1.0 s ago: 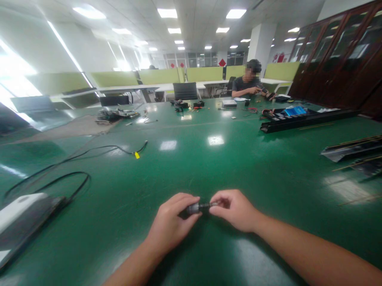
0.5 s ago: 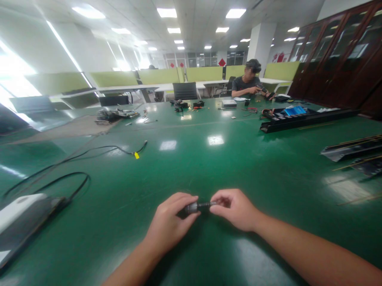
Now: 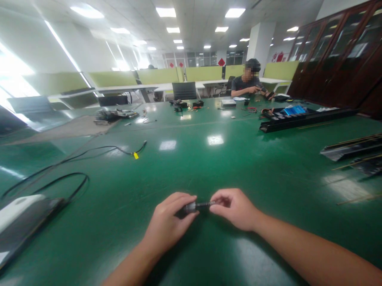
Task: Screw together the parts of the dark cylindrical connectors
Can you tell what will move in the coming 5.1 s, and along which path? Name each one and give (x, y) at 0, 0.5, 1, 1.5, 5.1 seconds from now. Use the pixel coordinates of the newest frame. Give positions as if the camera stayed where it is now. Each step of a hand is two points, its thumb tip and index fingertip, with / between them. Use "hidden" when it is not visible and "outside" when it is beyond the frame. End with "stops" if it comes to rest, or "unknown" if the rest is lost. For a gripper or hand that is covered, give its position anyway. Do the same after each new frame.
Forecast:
right hand: (211, 210)/(210, 208) (212, 209)/(210, 207) (212, 207)/(211, 206) (213, 207)/(212, 205) (210, 238)/(202, 229)

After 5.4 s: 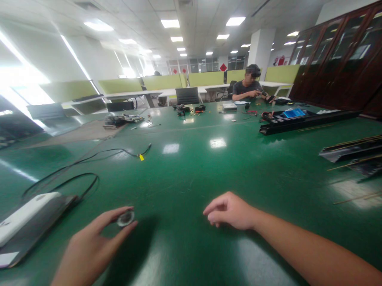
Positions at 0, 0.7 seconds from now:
dark cylindrical connector with silver band: (125, 218) (197, 210)
left hand: (136, 222)/(133, 210) (196, 211)/(201, 205)
right hand: (207, 221)/(203, 216) (207, 212)/(203, 208)

